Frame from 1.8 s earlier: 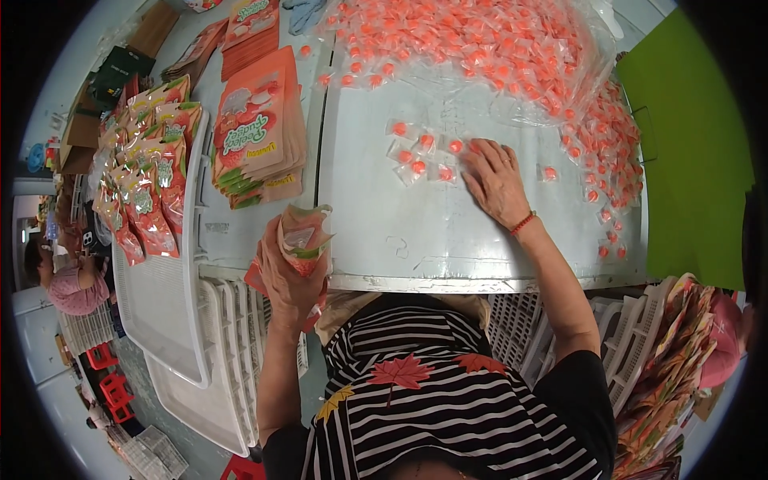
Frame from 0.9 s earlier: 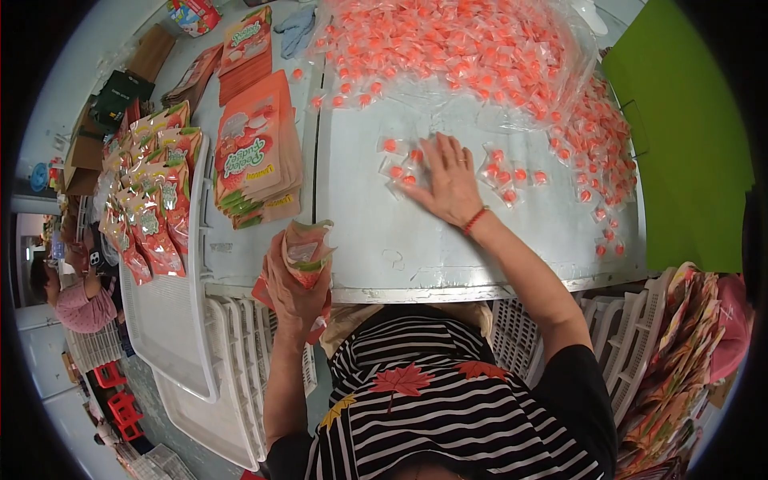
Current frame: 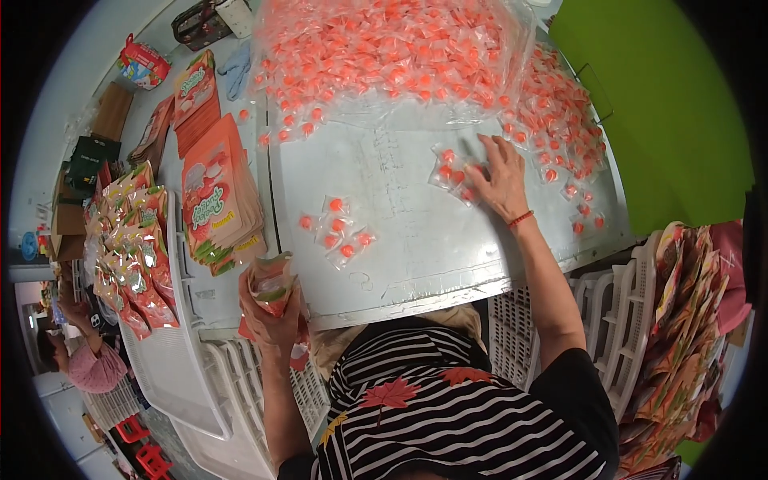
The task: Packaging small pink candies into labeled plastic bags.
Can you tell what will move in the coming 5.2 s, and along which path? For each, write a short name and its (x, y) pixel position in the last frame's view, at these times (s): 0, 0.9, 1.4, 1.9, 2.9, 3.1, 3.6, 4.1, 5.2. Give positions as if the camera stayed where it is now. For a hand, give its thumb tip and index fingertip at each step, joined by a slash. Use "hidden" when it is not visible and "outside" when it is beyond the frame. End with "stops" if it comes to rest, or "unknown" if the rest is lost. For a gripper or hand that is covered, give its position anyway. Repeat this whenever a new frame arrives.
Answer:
orange printed candy pouch: (271, 300) (270, 302) (270, 299) (271, 297) (272, 301) (268, 300) (265, 303) (274, 271) (278, 266)
bunch of wrapped pink candies: (337, 232) (337, 232) (337, 232) (337, 232) (347, 230) (354, 224) (345, 236) (343, 235) (338, 251)
right hand: (463, 171)/(477, 138) (415, 100)/(421, 80) (435, 126)/(430, 112) (456, 109)/(443, 103) (389, 153)/(379, 137) (430, 129)/(413, 118) (366, 240)/(357, 195) (363, 217)/(360, 201) (316, 208)/(325, 203)

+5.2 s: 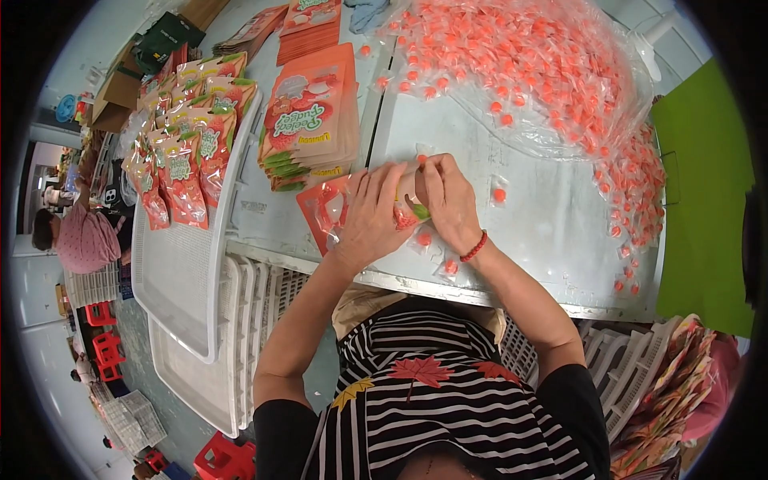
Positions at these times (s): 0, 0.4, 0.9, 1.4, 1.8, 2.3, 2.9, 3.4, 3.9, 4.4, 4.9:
orange printed candy pouch: (360, 206) (354, 206) (317, 220) (335, 211) (343, 201) (345, 199) (338, 184) (300, 206) (317, 206) (345, 195) (353, 193)
bunch of wrapped pink candies: (426, 216) (444, 205) (422, 203) (411, 192) (422, 186) (402, 194) (404, 197) (404, 204) (410, 223) (432, 190) (402, 157)
left hand: (411, 215)/(402, 164) (410, 206)/(393, 160) (353, 221)/(287, 179) (370, 217)/(319, 170) (392, 208)/(366, 153) (398, 202)/(362, 149) (373, 192)/(310, 145) (335, 204)/(264, 167) (351, 210)/(283, 166) (384, 204)/(331, 157) (403, 200)/(365, 150)
right hand: (427, 167)/(431, 166) (381, 187)/(395, 155) (435, 254)/(453, 198) (421, 195)/(419, 173) (450, 123)/(443, 130) (390, 162)/(387, 159) (414, 116)/(404, 122) (386, 181)/(383, 150) (383, 234)/(393, 191) (419, 175)/(424, 176) (388, 133)/(393, 141)

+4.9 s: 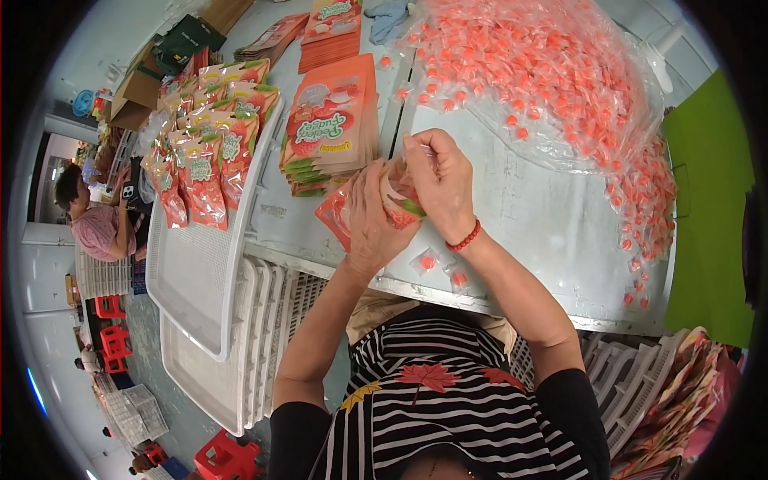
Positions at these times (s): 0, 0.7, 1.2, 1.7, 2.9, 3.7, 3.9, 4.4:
orange printed candy pouch: (372, 202) (349, 200) (355, 212) (366, 209) (400, 259) (412, 268) (410, 267) (366, 266)
bunch of wrapped pink candies: (420, 168) (438, 269) (430, 223) hidden hidden hidden hidden hidden
left hand: (420, 210)/(384, 160) (392, 198)/(319, 157) (401, 215)/(330, 169) (437, 216)/(382, 162) (411, 209)/(424, 204) (411, 222)/(420, 209) (412, 215)/(419, 203) (388, 220)/(396, 214)
right hand: (407, 145)/(412, 153) (459, 243)/(469, 213) (422, 227)/(423, 218) (389, 187)/(400, 179) (446, 279)/(461, 256) (451, 238)/(454, 210) (447, 241)/(454, 219) (434, 245)/(451, 228)

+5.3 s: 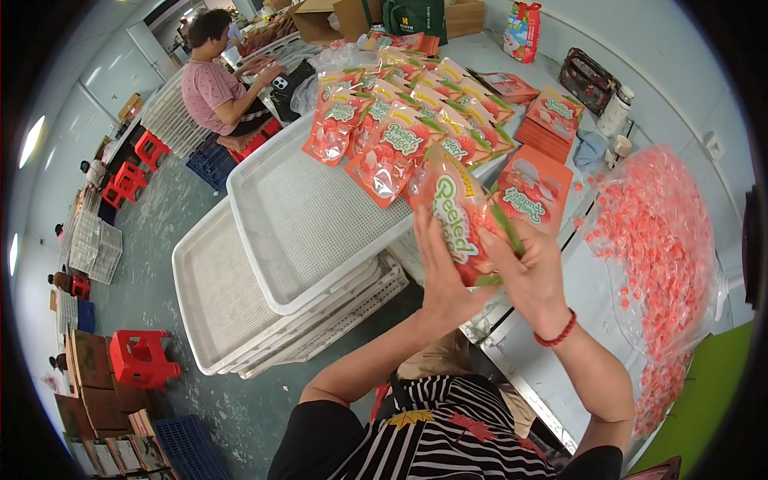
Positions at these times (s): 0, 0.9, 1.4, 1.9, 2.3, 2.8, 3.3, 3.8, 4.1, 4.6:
orange printed candy pouch: (462, 218) (364, 139) (370, 136) stops
orange printed candy pouch: (530, 194) (530, 194) (530, 194) (547, 203) (563, 267) (556, 281) (566, 290) (573, 327) (549, 334) (509, 301)
left hand: (499, 272)/(434, 210) (384, 135)/(351, 129) (500, 220)/(510, 201) (527, 242)/(533, 234) (554, 323)/(547, 312) (553, 312)/(549, 309) (557, 339)/(569, 332) (560, 379)/(584, 368) (537, 390)/(587, 354) (531, 324)/(551, 293)
right hand: (480, 243)/(478, 243) (517, 346)/(515, 341) (519, 344)/(514, 342) (520, 341)/(515, 337) (562, 322)/(551, 322) (564, 332)/(556, 335) (561, 340)/(550, 341) (582, 339)/(572, 328) (577, 338)/(566, 322) (603, 303)/(603, 297)

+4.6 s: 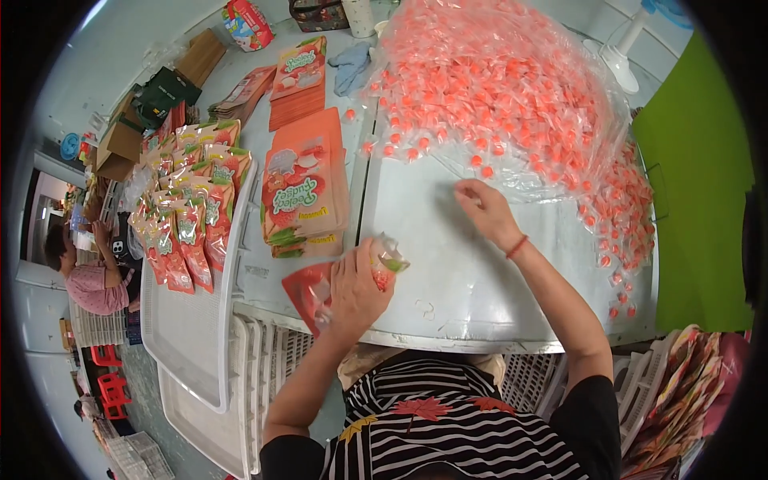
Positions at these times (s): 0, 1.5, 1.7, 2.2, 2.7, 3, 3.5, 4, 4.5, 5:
orange printed candy pouch: (342, 284) (315, 301) (316, 304) (315, 305) (307, 307) (310, 304) (312, 299) (318, 291) (318, 294) (311, 297)
bunch of wrapped pink candies: hidden (450, 251) (450, 251) (450, 251) (430, 261) (424, 264) (418, 257) (410, 266) stops
left hand: (393, 280)/(378, 243) (350, 293)/(312, 261) (350, 294)/(312, 263) (347, 296)/(310, 265) (341, 294)/(300, 264) (342, 291)/(302, 260) (342, 289)/(303, 256) (343, 285)/(304, 253) (345, 287)/(306, 254) (342, 290)/(300, 258)
right hand: (455, 199)/(454, 190) (527, 217)/(517, 210) (508, 246)/(506, 235) (507, 262)/(509, 247) (455, 234)/(447, 215) (515, 225)/(492, 219) (399, 283)/(399, 245) (494, 192)/(498, 174) (469, 178)/(468, 161) (558, 216)/(544, 204)

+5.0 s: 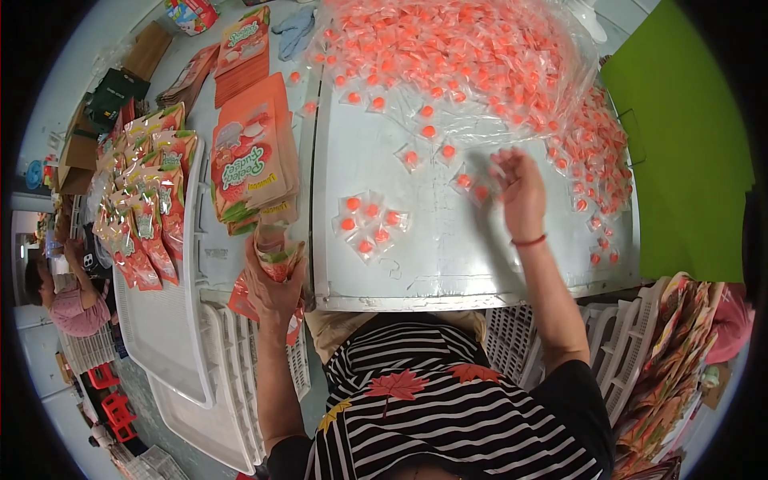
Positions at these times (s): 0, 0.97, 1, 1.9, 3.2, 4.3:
right hand: (526, 157)/(509, 146) (519, 143)/(491, 140) (515, 142)/(487, 138) (361, 186)/(353, 171) (472, 112)/(466, 103) (414, 181)/(409, 163)

